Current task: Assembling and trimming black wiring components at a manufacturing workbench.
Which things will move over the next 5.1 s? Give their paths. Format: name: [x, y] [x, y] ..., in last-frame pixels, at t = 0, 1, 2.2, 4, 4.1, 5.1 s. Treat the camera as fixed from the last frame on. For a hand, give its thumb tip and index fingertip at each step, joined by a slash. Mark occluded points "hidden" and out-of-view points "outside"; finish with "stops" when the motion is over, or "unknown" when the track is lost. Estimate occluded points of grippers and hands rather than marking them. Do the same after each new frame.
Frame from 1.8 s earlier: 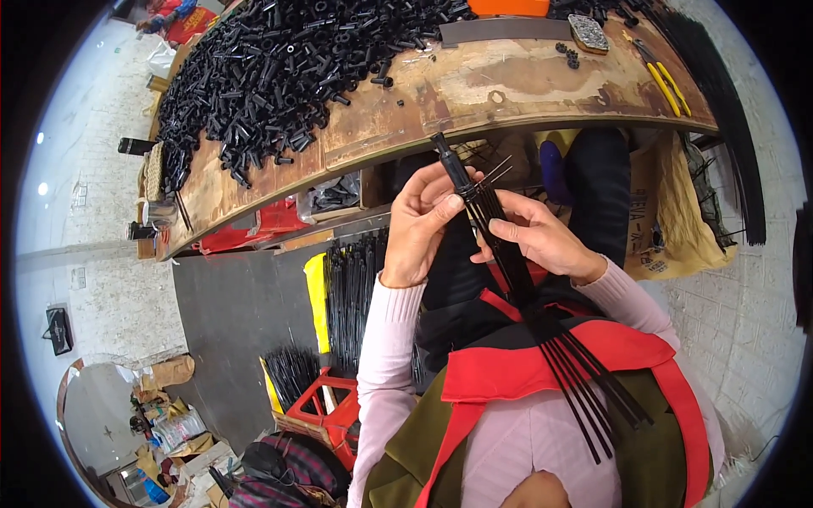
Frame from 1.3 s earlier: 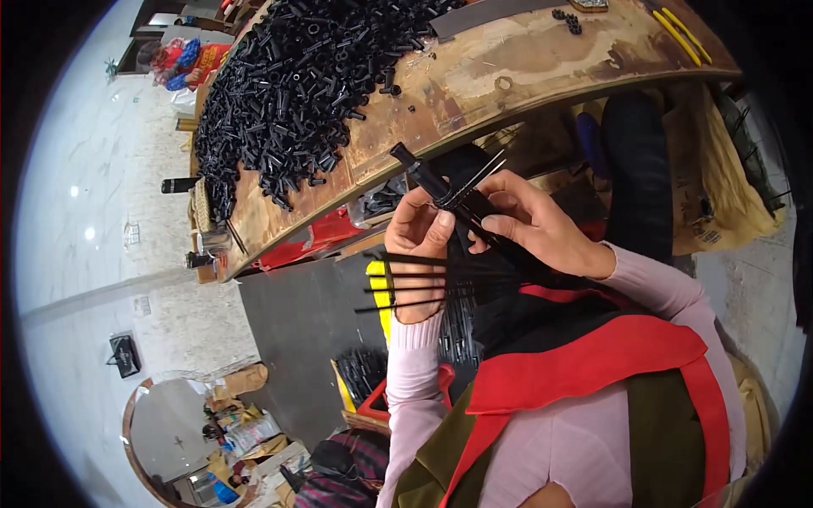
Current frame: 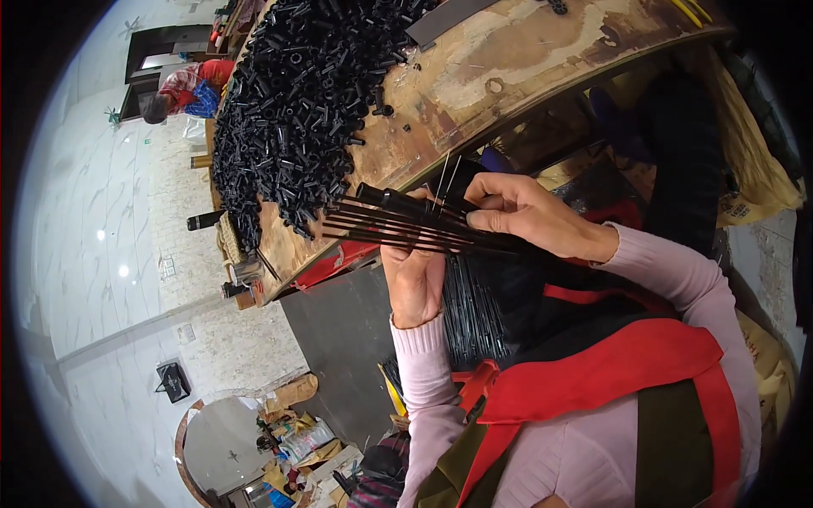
black rib bundle with plastic hub: [460, 232] [455, 239] [461, 262] [458, 232] [461, 221] [477, 179]
yellow-handled end cutting pliers: [687, 9] [687, 9] [687, 9] [687, 9] [687, 9] [605, 134]
left hand: [430, 226]/[410, 190] [475, 242]/[439, 208] [465, 243]/[440, 224] [482, 212]/[478, 195] [485, 205]/[481, 188] [516, 167]/[518, 158]
right hand: [471, 223]/[465, 217] [485, 241]/[478, 231] [482, 251]/[479, 237] [492, 221]/[465, 207] [495, 216]/[467, 202] [617, 163]/[589, 141]

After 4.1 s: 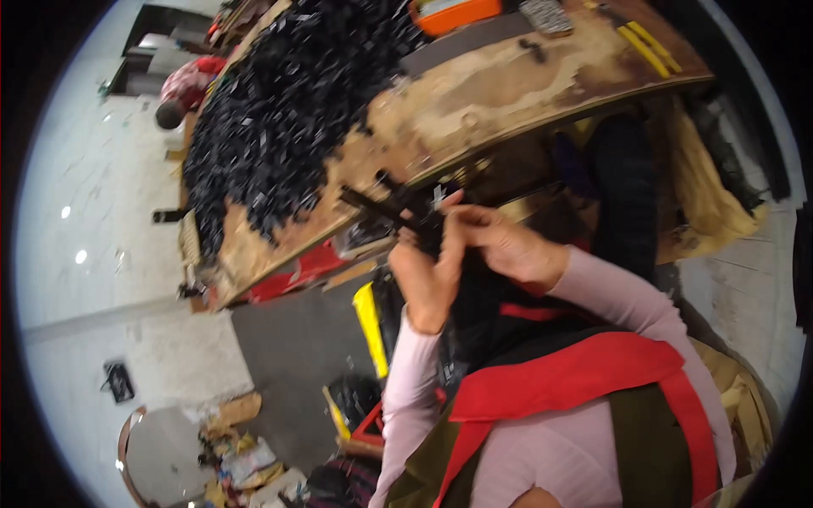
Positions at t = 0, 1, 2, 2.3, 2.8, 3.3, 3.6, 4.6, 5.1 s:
black rib bundle with plastic hub: [429, 230] [445, 198] [432, 309] [431, 291] [422, 286] [419, 290] [418, 291] [411, 286] [415, 293]
yellow-handled end cutting pliers: [640, 41] [549, 160] [517, 329] [483, 308] [488, 294] [493, 292] [487, 300] stops
left hand: [450, 218]/[448, 204] [478, 188]/[480, 183] [468, 323]/[480, 275] [466, 295]/[474, 255] [451, 293]/[463, 248] [447, 299]/[460, 273] [450, 296]/[452, 287] [438, 280]/[440, 274] [444, 295]/[444, 287]
right hand: [458, 226]/[435, 216] [560, 186]/[539, 171] [545, 351]/[532, 314] [530, 296]/[511, 260] [532, 284]/[520, 249] [520, 298]/[516, 279] [511, 310]/[533, 305] [499, 299]/[495, 294] [505, 298]/[492, 287]

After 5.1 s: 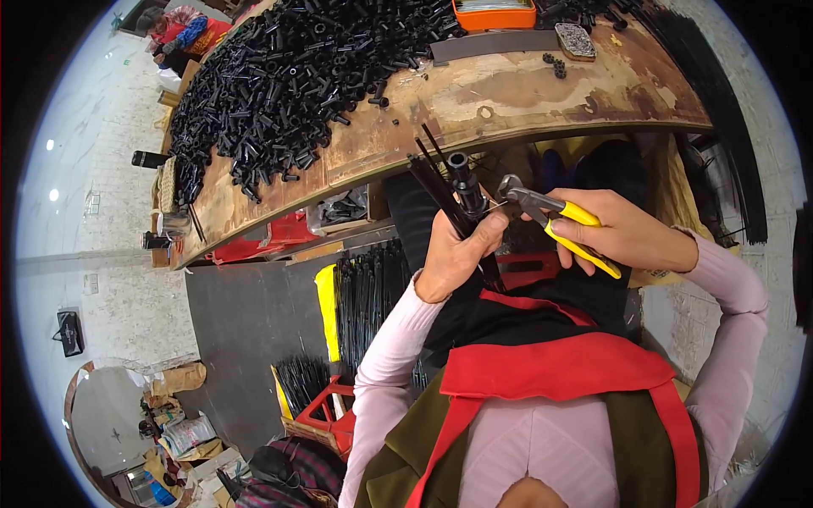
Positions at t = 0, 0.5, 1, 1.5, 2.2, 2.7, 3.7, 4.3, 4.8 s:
black rib bundle with plastic hub: [465, 213] [457, 228] [445, 221] [456, 227] [459, 208] [451, 188] [461, 228] [457, 221] [474, 138]
yellow-handled end cutting pliers: [559, 218] [549, 232] [532, 231] [544, 233] [539, 195] [526, 174] [534, 241] [539, 244] [590, 76]
left hand: [501, 215]/[492, 215] [491, 235]/[484, 232] [479, 225]/[474, 227] [494, 234]/[492, 230] [493, 203]/[484, 211] [480, 180]/[477, 175] [498, 235]/[500, 221] [494, 231]/[489, 218] [506, 139]/[503, 113]
right hand: [557, 229]/[538, 223] [551, 239]/[541, 240] [537, 242]/[514, 221] [560, 234]/[522, 200] [551, 207]/[543, 170] [543, 186]/[529, 141] [533, 267]/[536, 263] [536, 254]/[552, 285] [601, 85]/[597, 69]

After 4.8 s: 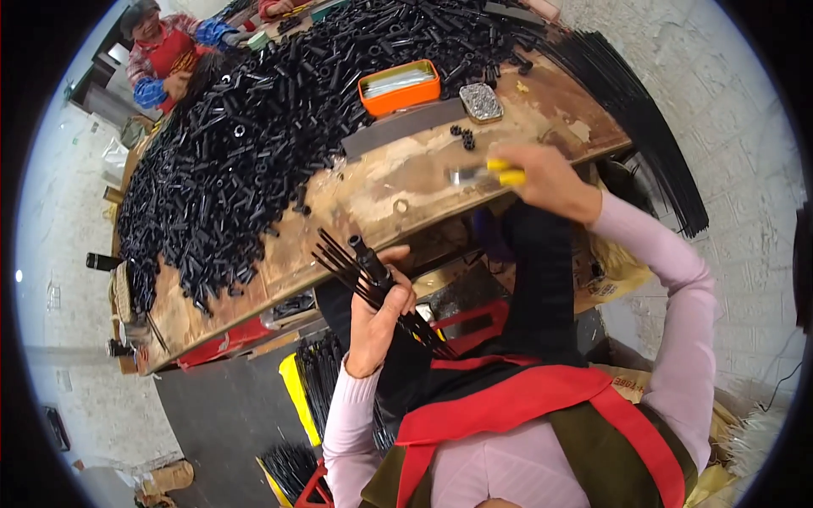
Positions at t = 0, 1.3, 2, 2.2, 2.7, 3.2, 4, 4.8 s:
black rib bundle with plastic hub: [379, 290] [373, 277] [357, 339] [365, 365] [367, 383] [360, 383] [348, 383] [358, 376]
yellow-handled end cutting pliers: [492, 173] [474, 86] [493, 150] [447, 280] [415, 347] [408, 346] [404, 350] [430, 373]
left hand: [408, 286]/[403, 252] [396, 264]/[400, 255] [382, 330]/[385, 318] [389, 367]/[388, 331] [353, 398]/[391, 332] [347, 400]/[385, 332] [334, 401]/[374, 328] [338, 379]/[390, 361]
right hand: [504, 179]/[498, 163] [479, 99]/[486, 92] [468, 162]/[458, 164] [423, 305]/[415, 297] [393, 373]/[385, 368] [384, 370]/[375, 362] [375, 368]/[374, 363] [428, 383]/[416, 368]

